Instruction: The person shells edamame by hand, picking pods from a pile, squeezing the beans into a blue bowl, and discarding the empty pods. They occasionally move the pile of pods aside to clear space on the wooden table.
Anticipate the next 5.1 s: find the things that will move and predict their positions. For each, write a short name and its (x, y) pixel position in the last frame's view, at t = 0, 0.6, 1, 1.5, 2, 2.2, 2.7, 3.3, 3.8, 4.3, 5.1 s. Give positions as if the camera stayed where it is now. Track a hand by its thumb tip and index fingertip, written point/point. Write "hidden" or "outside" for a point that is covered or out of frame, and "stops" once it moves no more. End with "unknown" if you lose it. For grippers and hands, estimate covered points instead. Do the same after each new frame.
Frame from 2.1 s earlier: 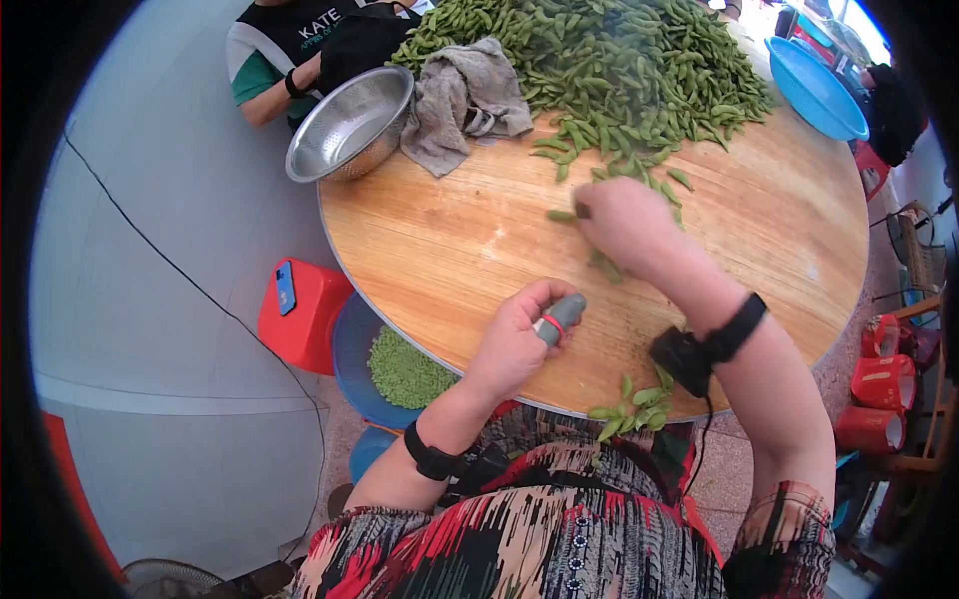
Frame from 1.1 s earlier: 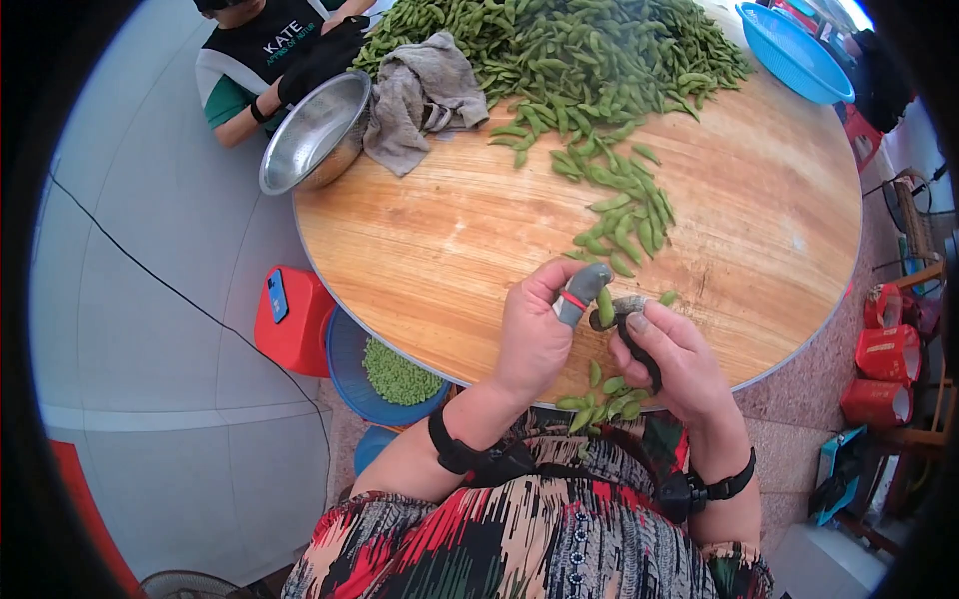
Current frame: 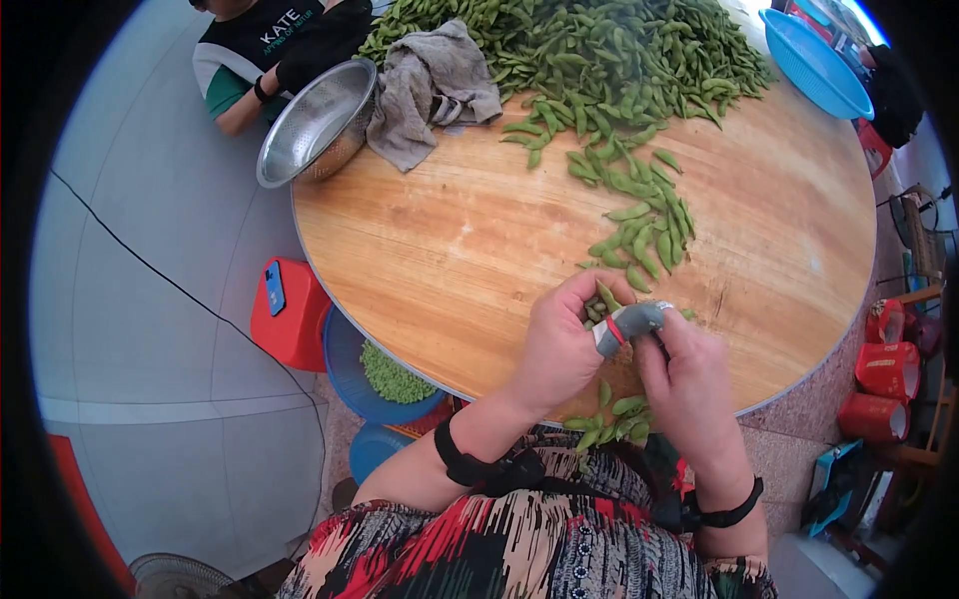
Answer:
green edamame pod: (608, 297) (632, 297) (627, 329) (638, 410) (608, 487) hidden hidden hidden hidden hidden hidden
green edamame pod: hidden hidden (600, 286) (600, 286) (600, 286) (600, 286) (607, 358) (615, 340) (607, 331) (558, 299) hidden
green edamame pod: hidden hidden hidden hidden hidden hidden (637, 283) (637, 283) (637, 283) (615, 277) (635, 353)
handful of shelled beans: (593, 311) (592, 326) (591, 337) hidden hidden hidden hidden (557, 336) (582, 339) hidden hidden
left hand: (640, 328)/(634, 292) (621, 307)/(622, 269) (631, 348)/(610, 238) (630, 411)/(642, 383) (538, 301)/(543, 290) (530, 301)/(539, 289) (600, 333)/(612, 313) (601, 331)/(602, 314) (615, 349)/(620, 347) (543, 308)/(552, 288) (620, 350)/(633, 333)
right hand: (646, 329)/(651, 333) (643, 318)/(643, 319) (642, 331)/(635, 334) (645, 364)/(641, 366) (634, 415)/(641, 403) (598, 306)/(626, 294) (627, 348)/(622, 365) (633, 352)/(623, 380) (630, 354)/(619, 364) (616, 291)/(628, 284) (652, 348)/(642, 365)

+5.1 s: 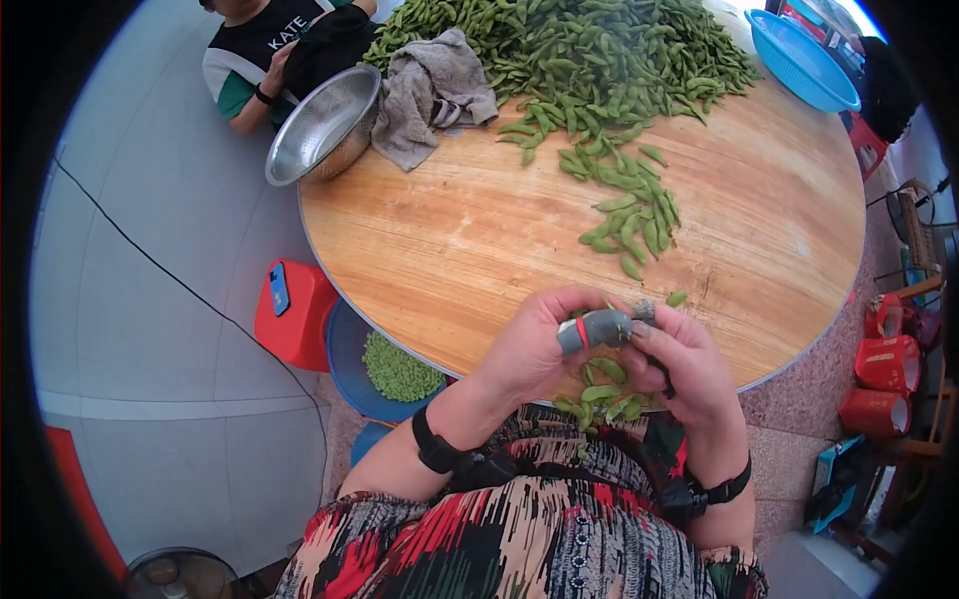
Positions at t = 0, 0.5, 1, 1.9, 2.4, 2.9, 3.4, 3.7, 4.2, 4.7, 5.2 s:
green edamame pod: (620, 323) (594, 288) (599, 284) (638, 309) hidden hidden hidden hidden hidden hidden hidden
green edamame pod: (631, 268) (631, 268) (631, 268) (631, 268) (626, 261) (612, 295) (613, 300) (612, 303) (588, 293) (585, 332) hidden
green edamame pod: hidden hidden hidden hidden hidden hidden hidden hidden hidden (626, 263) (610, 292)
handful of shelled beans: hidden (563, 302) (583, 296) (590, 310) (584, 301) (578, 292) (572, 283) (560, 285) (541, 287) (550, 304) (549, 297)
left hand: (608, 323)/(620, 308) (605, 298)/(605, 290) (622, 300)/(618, 298) (625, 322)/(629, 297) (570, 265)/(581, 253) (592, 285)/(603, 273) (605, 285)/(610, 273) (594, 284)/(606, 281) (575, 292)/(578, 271) (591, 315)/(602, 287) (591, 294)/(592, 285)
right hand: (638, 321)/(629, 337) (629, 319)/(619, 348) (620, 314)/(618, 318) (650, 291)/(645, 298) (632, 275)/(649, 264) (624, 291)/(621, 311) (629, 299)/(623, 326) (627, 298)/(620, 322) (605, 296)/(602, 314) (638, 258)/(638, 254) (631, 302)/(616, 315)

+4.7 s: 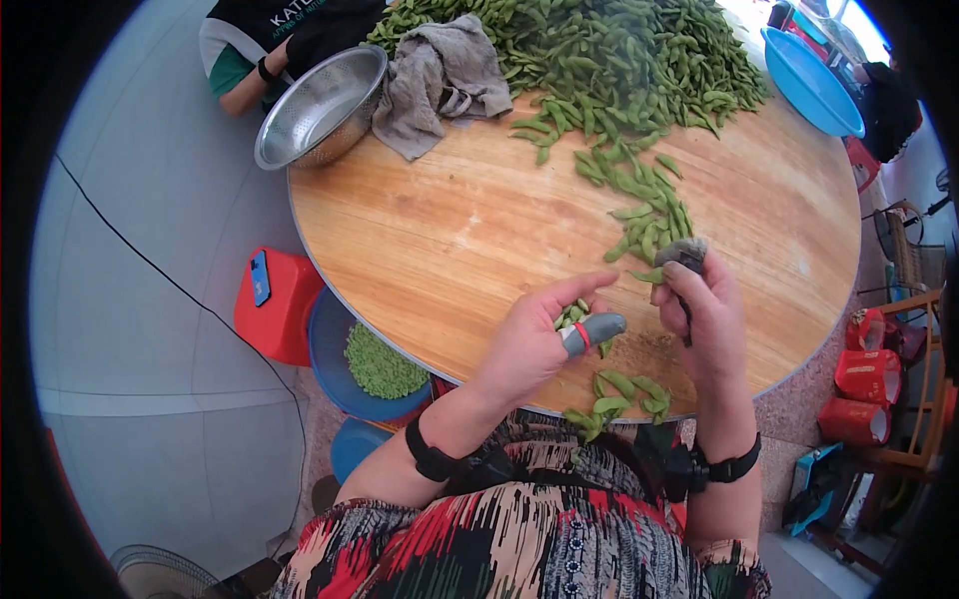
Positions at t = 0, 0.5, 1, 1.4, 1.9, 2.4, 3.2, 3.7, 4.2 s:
green edamame pod: (649, 276) (637, 307) (635, 330) (615, 283) (589, 302) hidden hidden hidden hidden
green edamame pod: hidden (624, 250) (624, 250) (624, 250) (621, 251) (645, 316) (646, 309) (641, 278) hidden
handful of shelled beans: (571, 314) (571, 308) (570, 301) (570, 295) hidden hidden hidden (607, 291) hidden
left hand: (615, 328)/(624, 300) (618, 307)/(618, 298) (621, 312)/(629, 308) (610, 305)/(607, 280) (577, 304)/(594, 288) (629, 311)/(640, 294) (639, 294)/(644, 292) (640, 315)/(650, 273) (648, 339)/(679, 310)
right hand: (662, 273)/(660, 267) (658, 318)/(642, 330) (648, 324)/(637, 339) (635, 296)/(621, 315) (634, 268)/(645, 266) (660, 316)/(645, 331) (655, 311)/(643, 325) (667, 308)/(647, 309) (684, 298)/(675, 307)

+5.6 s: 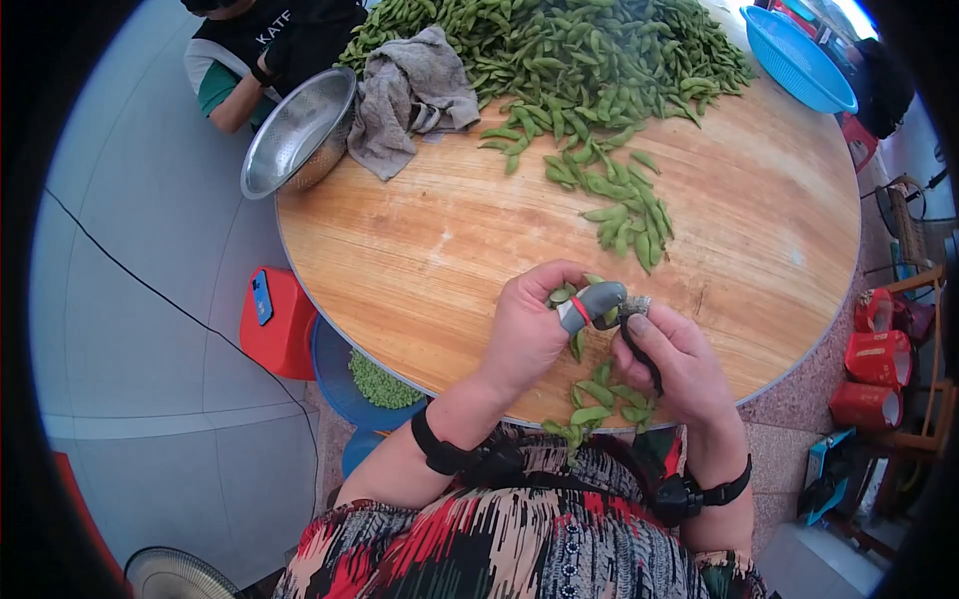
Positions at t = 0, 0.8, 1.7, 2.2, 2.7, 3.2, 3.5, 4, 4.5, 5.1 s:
green edamame pod: (607, 307) (602, 287) (612, 355) hidden hidden hidden hidden hidden hidden hidden
green edamame pod: hidden hidden hidden hidden hidden (651, 254) (647, 261) (601, 313) (592, 314) (570, 298)
handful of shelled beans: (562, 295) (574, 296) (568, 316) (310, 353) hidden hidden hidden hidden hidden hidden
bunch of empty edamame pods: (601, 404) (601, 404) (601, 404) (595, 409) (597, 421) (609, 426) (602, 419) stops
left hand: (606, 300)/(602, 282) (616, 309)/(612, 272) (605, 334)/(603, 315) (312, 337)/(307, 325) (303, 321)/(300, 296) (638, 379)/(647, 360) (612, 316)/(624, 287) (590, 302)/(592, 296) (587, 301)/(590, 297) (570, 297)/(589, 275)
right hand: (633, 319)/(627, 351) (631, 308)/(619, 323) (640, 308)/(636, 316) (579, 355)/(601, 343) (659, 261)/(673, 257) (650, 272)/(671, 270) (653, 271)/(670, 270) (635, 309)/(618, 338) (607, 314)/(590, 326) (624, 250)/(646, 257)

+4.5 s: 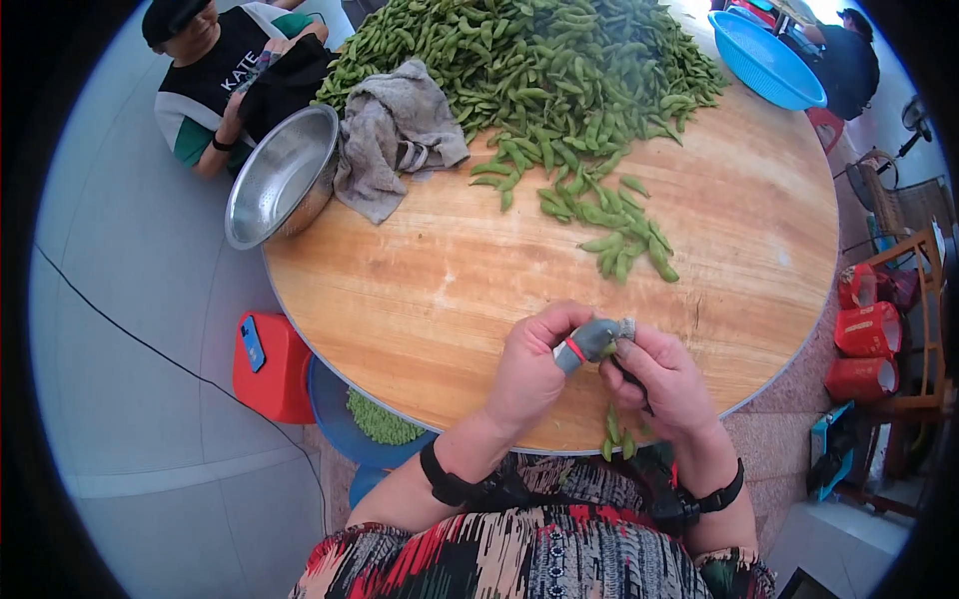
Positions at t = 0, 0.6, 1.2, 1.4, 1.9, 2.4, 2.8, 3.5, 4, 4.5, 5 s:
green edamame pod: (608, 347) (584, 333) (600, 413) stops
green edamame pod: hidden hidden (616, 301) (634, 288) (618, 334) (613, 323) (634, 340) (641, 372) (631, 343) (652, 341) (677, 344)
green edamame pod: hidden hidden (587, 304) (587, 304) (587, 304) (587, 304) (587, 304) (603, 344) (603, 334) (616, 345) (692, 330)
left hand: (601, 336)/(603, 331) (582, 331)/(598, 309) (578, 315)/(573, 287) (607, 326)/(599, 297) (607, 319)/(607, 312) (636, 345)/(629, 327) (620, 334)/(622, 308) (628, 349)/(631, 340) (642, 354)/(632, 325) (636, 354)/(640, 332) (637, 328)/(676, 363)
right hand: (620, 344)/(605, 357) (629, 281)/(648, 285) (632, 322)/(651, 318) (643, 305)/(653, 302) (643, 338)/(637, 366) (632, 341)/(625, 344) (644, 339)/(639, 345) (645, 371)/(640, 380) (646, 359)/(641, 367) (668, 355)/(670, 357) (710, 326)/(705, 328)

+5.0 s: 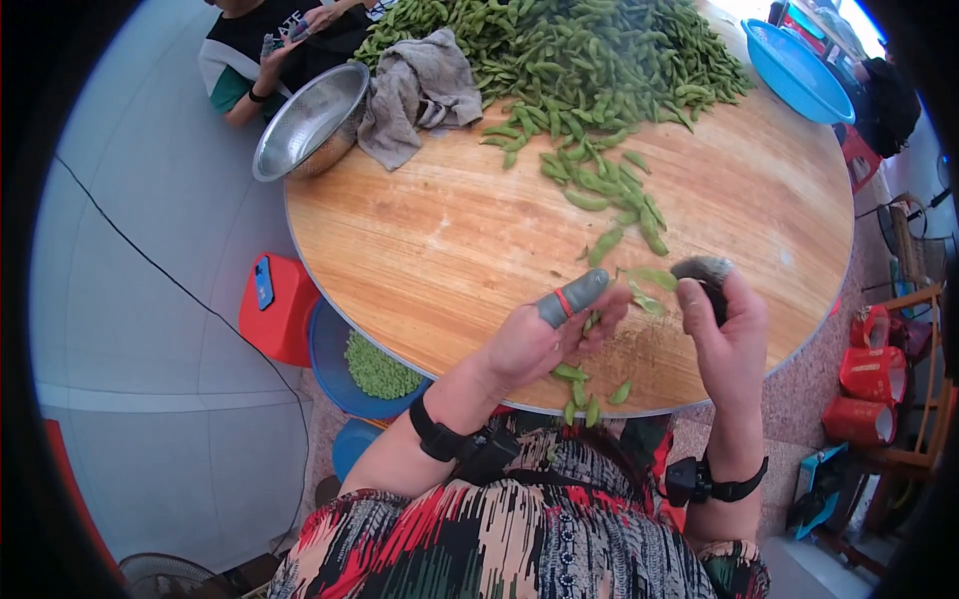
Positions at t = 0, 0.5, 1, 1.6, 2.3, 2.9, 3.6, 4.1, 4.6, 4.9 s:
green edamame pod: (653, 277) (643, 331) (645, 290) (616, 285) (537, 262) hidden hidden hidden hidden hidden
green edamame pod: hidden hidden hidden hidden (609, 232) (624, 284) (595, 314) (584, 267) (617, 339) (620, 352)
left hand: (603, 276)/(644, 323) (625, 342)/(644, 275) (611, 325)/(635, 296) (597, 293)/(603, 289) (528, 274)/(538, 251) (598, 360)/(610, 329) (584, 291)/(591, 290) (589, 289)/(595, 255) (585, 319)/(614, 287) (527, 267)/(526, 247)
right hand: (683, 288)/(679, 292) (632, 314)/(623, 326) (644, 308)/(629, 311) (618, 308)/(600, 317) (608, 248)/(638, 245) (632, 304)/(629, 312) (613, 309)/(599, 320) (618, 280)/(606, 290) (622, 280)/(614, 292) (581, 325)/(599, 328)

